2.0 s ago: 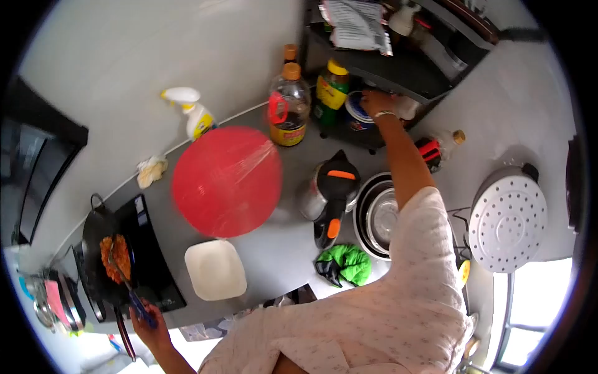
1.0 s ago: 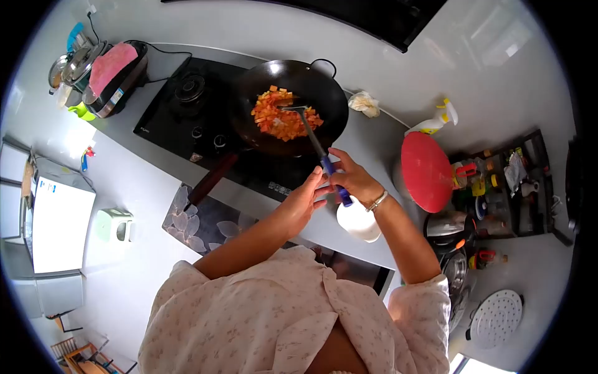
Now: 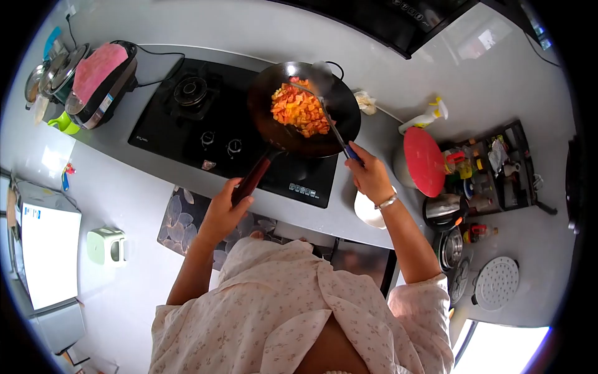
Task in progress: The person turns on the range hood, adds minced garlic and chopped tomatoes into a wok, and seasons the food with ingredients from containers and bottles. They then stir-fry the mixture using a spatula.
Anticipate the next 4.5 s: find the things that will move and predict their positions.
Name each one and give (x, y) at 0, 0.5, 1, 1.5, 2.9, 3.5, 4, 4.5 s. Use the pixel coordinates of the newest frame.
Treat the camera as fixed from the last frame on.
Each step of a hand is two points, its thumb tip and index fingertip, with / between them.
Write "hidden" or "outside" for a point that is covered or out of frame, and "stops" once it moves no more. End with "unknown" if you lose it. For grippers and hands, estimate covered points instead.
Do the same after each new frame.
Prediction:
metal spatula with blue handle: (332, 124) (323, 163) (373, 140) (327, 110) (351, 133) (341, 132) (341, 137) (356, 123)
chopped tomatoes: (300, 108) (300, 112) (302, 111) (298, 110) (293, 109) (289, 122) (299, 111) (299, 108)
right hand: (349, 163)/(350, 146) (359, 204)/(354, 187) (398, 162)/(389, 162) (343, 118)/(337, 111) (376, 144)/(375, 153) (383, 159)/(381, 143) (377, 171)/(375, 156) (376, 134)/(373, 141)

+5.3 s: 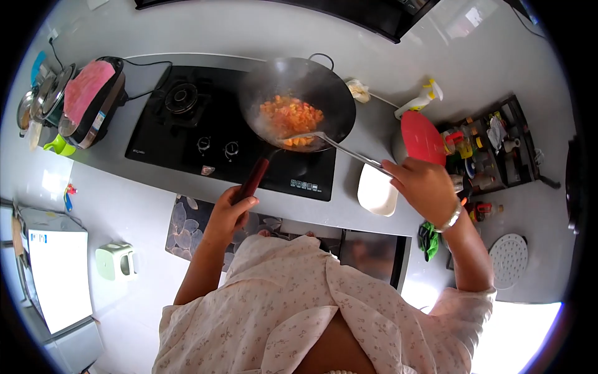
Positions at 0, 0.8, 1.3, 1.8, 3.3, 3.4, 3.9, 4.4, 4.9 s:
metal spatula with blue handle: (346, 150) (332, 108) (355, 146) (344, 115) hidden hidden hidden hidden (345, 151)
large soy sauce bottle with yellow label and red handle: (452, 141) (452, 141) (452, 141) (452, 141) (469, 152) (464, 149) (458, 148) (505, 147) (516, 236)
orange bottle cap: hidden hidden hidden hidden hidden hidden hidden (529, 141) (522, 231)
chopped tomatoes: (291, 118) (286, 105) (287, 115) (287, 107) stops
left hand: (254, 199)/(251, 192) (255, 200)/(251, 193) (254, 199)/(252, 193) (249, 195)/(252, 191) (470, 147)/(463, 138) (466, 145)/(461, 133) (468, 140)/(461, 136) (514, 142)/(508, 137) (502, 247)/(492, 234)
right hand: (398, 183)/(390, 164) (366, 131)/(363, 131) (410, 178)/(401, 162) (377, 155)/(371, 140) (447, 232)/(450, 224) (447, 234)/(449, 227) (445, 232)/(448, 225) (462, 222)/(462, 217) (527, 227)/(522, 229)

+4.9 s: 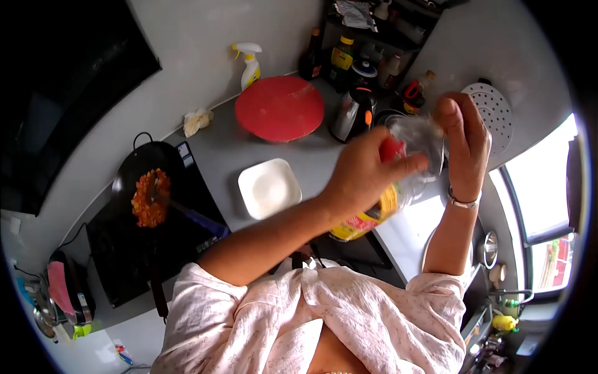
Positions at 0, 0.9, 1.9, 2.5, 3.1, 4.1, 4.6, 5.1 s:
metal spatula with blue handle: (185, 211) (185, 211) (185, 211) (163, 198) (154, 243) (148, 250) (151, 228) (155, 220)
large soy sauce bottle with yellow label and red handle: (388, 182) (295, 301) (120, 314) (103, 277) (100, 264) (92, 260) (93, 260) (91, 271)
orange bottle cap: (443, 110) hidden hidden (324, 177) stops
left hand: (422, 168)/(391, 159) (305, 295)/(282, 277) (97, 302)/(99, 305) (97, 253)/(91, 261) (106, 241)/(95, 243) (108, 240)/(95, 236) (79, 243)/(81, 242) (68, 271)/(68, 266)
right hand: (446, 100)/(443, 105) (368, 211)/(361, 200) (231, 199)/(224, 182) (197, 218)/(189, 203) (177, 262)/(181, 266) (174, 266)/(176, 268) (175, 246)/(175, 243) (189, 241)/(180, 225)

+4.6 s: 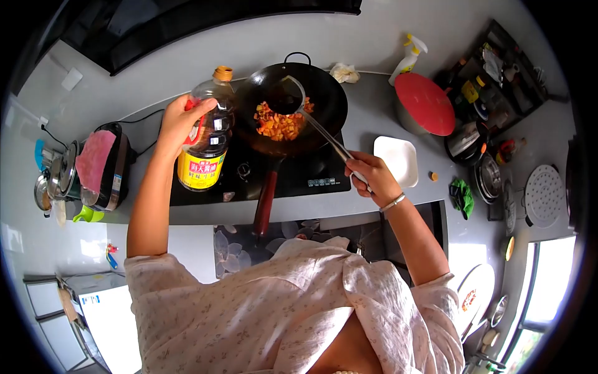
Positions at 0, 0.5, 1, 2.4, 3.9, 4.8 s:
metal spatula with blue handle: (324, 133) (316, 130) (343, 148) (343, 148) hidden hidden
large soy sauce bottle with yellow label and red handle: (206, 134) (213, 140) (291, 103) (494, 177) (466, 94) (458, 93)
orange bottle cap: (434, 176) (434, 176) (434, 176) (515, 164) hidden (508, 84)
left hand: (214, 101)/(210, 103) (195, 115)/(193, 111) (248, 24)/(256, 31) (505, 181)/(497, 167) (472, 86)/(468, 83) (497, 95)/(491, 80)
right hand: (351, 161)/(343, 159) (343, 166)/(340, 148) (417, 171)/(416, 164) (526, 174)/(526, 163) (521, 164)/(515, 163) (496, 158)/(492, 156)

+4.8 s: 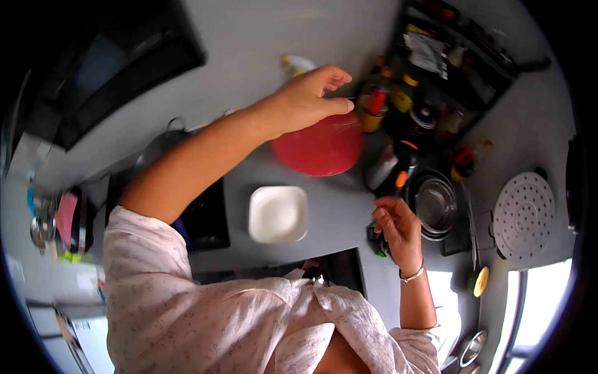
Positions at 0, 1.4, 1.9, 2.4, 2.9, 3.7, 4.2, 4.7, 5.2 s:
metal spatula with blue handle: hidden (137, 227) (165, 195) (139, 197) (139, 210) (125, 225) (139, 205) (171, 194) (135, 204)
black wok with wooden handle: (163, 150) (176, 172) stops
chopped tomatoes: hidden (148, 188) (160, 185) (153, 189) (157, 189) (149, 197) (154, 185) (167, 182) (155, 196)
left hand: (350, 108)/(348, 82) (135, 269)/(144, 268) (137, 269)/(145, 268) (137, 269)/(141, 274) (139, 270)/(146, 268) stops
right hand: (378, 211)/(376, 207) (166, 245)/(162, 228) (184, 187)/(190, 195) (162, 200)/(167, 188) (164, 217)/(163, 206) (148, 228)/(140, 215) (162, 212)/(159, 199) (191, 191)/(201, 197) (158, 209)/(161, 191)

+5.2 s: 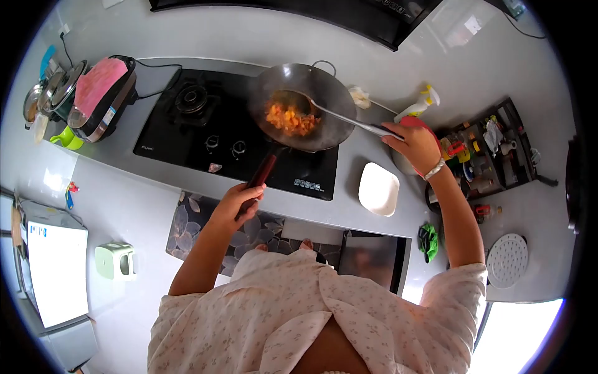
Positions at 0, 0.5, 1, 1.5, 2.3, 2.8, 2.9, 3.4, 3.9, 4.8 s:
metal spatula with blue handle: (341, 117) (341, 118) (323, 100) (355, 139) (338, 124) (343, 158) (340, 164) (332, 176) (339, 171) (346, 155)
black wok with wooden handle: (303, 107) (300, 108) (300, 107) (302, 109) (302, 109) (315, 109) (324, 116) (331, 130) (336, 119) (307, 110)
left hand: (260, 189)/(264, 189) (259, 189)/(264, 189) (260, 187)/(263, 190) (275, 197)/(275, 195) (276, 193)/(274, 199) (274, 197)/(278, 197) (269, 195)/(278, 194) (273, 189)/(280, 197) (274, 196)/(280, 200) (270, 191)/(276, 195)
right hand: (387, 140)/(388, 128) (380, 144)/(384, 133) (354, 117)/(356, 109) (409, 169)/(406, 150) (368, 147)/(371, 139) (350, 177)/(357, 170) (345, 189)/(348, 183) (332, 204)/(339, 183) (342, 199)/(348, 179) (375, 186)/(372, 171)

